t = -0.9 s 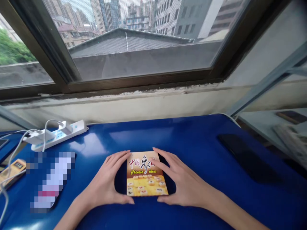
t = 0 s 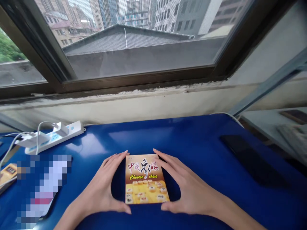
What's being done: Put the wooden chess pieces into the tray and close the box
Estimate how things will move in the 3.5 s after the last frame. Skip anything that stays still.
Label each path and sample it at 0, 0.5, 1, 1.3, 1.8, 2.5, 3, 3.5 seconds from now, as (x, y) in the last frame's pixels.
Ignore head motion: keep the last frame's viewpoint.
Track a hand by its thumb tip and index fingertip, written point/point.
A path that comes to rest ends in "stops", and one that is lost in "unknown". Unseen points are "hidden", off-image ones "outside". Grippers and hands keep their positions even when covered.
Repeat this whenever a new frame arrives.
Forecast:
yellow Chinese chess box lid: (145, 179) (163, 170) (185, 178) stops
round wooden piece with red character: hidden (132, 194) (132, 194) (132, 194) (132, 194) (132, 195) (138, 204) (145, 216)
round wooden piece with black character: hidden hidden (160, 191) (160, 191) (160, 191) (161, 192) (156, 219) (154, 211)
left hand: (132, 215)/(126, 153) (124, 203)/(117, 147) (124, 170)/(126, 157) (123, 170)/(126, 155) (118, 179)/(120, 177) (131, 199)/(129, 190) unknown
right hand: (165, 205)/(153, 158) (177, 195)/(173, 154) (201, 198)/(191, 168) (191, 194)/(184, 164) (187, 191)/(183, 176) (164, 196)/(164, 190) (162, 227)/(155, 215) (165, 218)/(157, 206)

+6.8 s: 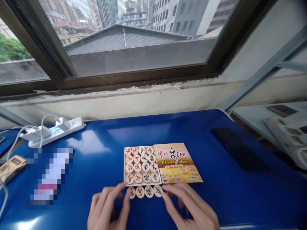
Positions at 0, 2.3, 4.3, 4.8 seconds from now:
round wooden piece with red character: (130, 168) (122, 193) stops
round wooden piece with black character: (153, 167) (167, 191) stops
left hand: (126, 190)/(126, 183) (119, 188)/(115, 176) (128, 199)/(131, 189) (130, 164)/(128, 159)
right hand: (167, 193)/(162, 190) (179, 196)/(173, 189) (167, 198)/(162, 193) (155, 163)/(154, 157)

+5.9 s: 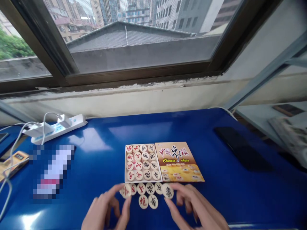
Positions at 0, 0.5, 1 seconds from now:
round wooden piece with red character: (126, 190) (129, 197) (134, 204)
round wooden piece with black character: (168, 191) (166, 197) (164, 203)

